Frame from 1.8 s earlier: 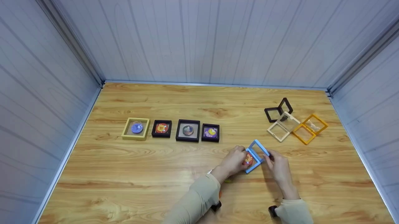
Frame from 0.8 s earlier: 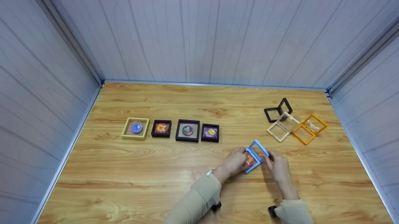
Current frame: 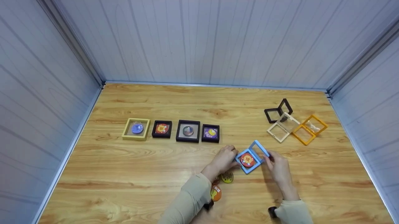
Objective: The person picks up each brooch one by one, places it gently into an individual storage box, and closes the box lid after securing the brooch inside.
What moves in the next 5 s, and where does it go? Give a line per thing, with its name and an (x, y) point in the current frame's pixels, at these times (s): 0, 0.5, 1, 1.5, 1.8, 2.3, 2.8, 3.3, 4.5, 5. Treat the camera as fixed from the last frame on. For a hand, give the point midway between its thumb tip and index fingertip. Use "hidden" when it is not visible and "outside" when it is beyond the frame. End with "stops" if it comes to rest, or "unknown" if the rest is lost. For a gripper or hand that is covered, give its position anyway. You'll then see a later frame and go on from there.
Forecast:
light blue frame box: (252, 157) (252, 157) (250, 159) (248, 160) (247, 160) (247, 160) (247, 160) (249, 161) (245, 159) (235, 154)
red brooch with orange cartoon figure: (247, 161) (247, 161) (247, 161) (247, 161) (247, 161) (247, 161) (247, 161) (249, 161) (244, 159) (235, 154)
left hand: (237, 158) (237, 159) (237, 159) (237, 159) (237, 159) (237, 159) (237, 157) (240, 158) (236, 160) (229, 157)
right hand: (263, 153) (262, 153) (257, 157) (251, 164) (249, 167) (247, 170) (246, 169) (254, 161) (295, 121) (293, 122)

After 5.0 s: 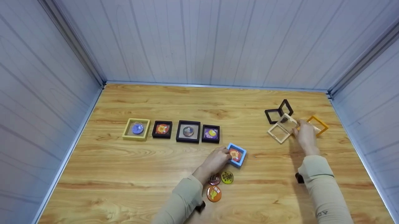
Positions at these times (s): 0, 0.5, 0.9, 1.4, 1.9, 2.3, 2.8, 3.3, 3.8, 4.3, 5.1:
light blue frame box: (235, 155) (224, 154) (216, 155) (203, 156) (188, 158) (177, 158) (162, 158) (146, 158) (136, 157) (131, 157) (130, 157)
red brooch with orange cartoon figure: (235, 155) (224, 154) (216, 155) (203, 156) (188, 158) (177, 158) (162, 158) (146, 158) (136, 157) (131, 157) (131, 157)
beige frame box: (282, 129) (280, 130) (275, 136) (263, 146) (254, 151) (247, 154) (240, 155) (235, 155) (232, 155) stops
left hand: (229, 157) (220, 158) (212, 159) (200, 161) (185, 162) (173, 162) (157, 162) (140, 163) (130, 163) (124, 163) (158, 161)
right hand: (294, 123) (290, 126) (284, 132) (273, 140) (264, 145) (257, 147) (249, 149) (244, 149) (240, 149) stops

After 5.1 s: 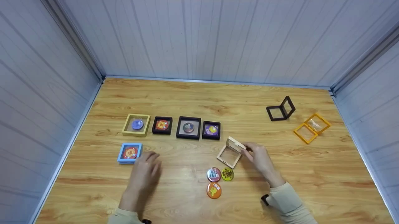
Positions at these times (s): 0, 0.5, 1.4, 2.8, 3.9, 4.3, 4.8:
red brooch with teal and white pattern: (214, 174) (214, 174) (215, 174) (231, 156) stops
left hand: (157, 157) (193, 168) (216, 170) (230, 151) (219, 155) stops
right hand: (239, 147) (239, 147) (238, 147) (238, 147) (238, 148) (238, 148) (234, 155)

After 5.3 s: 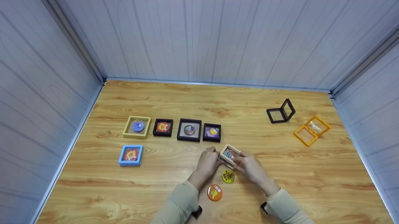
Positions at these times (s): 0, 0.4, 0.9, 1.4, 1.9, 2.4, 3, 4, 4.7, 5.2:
beige frame box: (230, 156) (230, 156) (230, 156) (230, 155) (231, 156) (223, 157) (208, 160) (170, 163) (158, 159) (156, 155)
red brooch with teal and white pattern: (229, 156) (229, 156) (229, 156) (229, 156) (231, 156) (222, 157) (207, 160) (169, 162) (157, 159) (156, 155)
left hand: (219, 158) (219, 159) (219, 158) (219, 157) (227, 161) (222, 160) (206, 163) (167, 168) (155, 165) (155, 160)
right hand: (231, 163) (229, 165) (229, 165) (231, 164) (244, 148) (272, 124) (291, 107) (292, 108) (292, 111) (290, 116)

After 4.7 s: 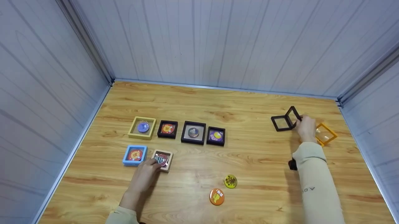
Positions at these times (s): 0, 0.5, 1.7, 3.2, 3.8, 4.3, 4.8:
black frame box: (286, 120) (285, 126) (271, 140) (253, 152) (248, 155) (246, 158) (245, 157)
left hand: (158, 166) (158, 161) (174, 161) (232, 177) (231, 181) stops
right hand: (297, 117) (296, 123) (282, 136) (262, 150) (257, 154) (255, 156) (255, 156)

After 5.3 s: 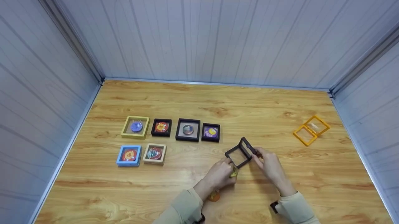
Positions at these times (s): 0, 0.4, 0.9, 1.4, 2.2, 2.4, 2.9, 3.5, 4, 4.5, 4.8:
yellow brooch with dark pattern: (233, 172) (237, 162) (239, 158) stops
left hand: (231, 172) (234, 164) (239, 158) (239, 156) (237, 154) (234, 154) (226, 155) stops
right hand: (250, 152) (250, 151) (250, 152) (250, 152) (250, 151) (250, 151) (251, 151) (245, 154) (239, 160) (236, 164) (234, 165)

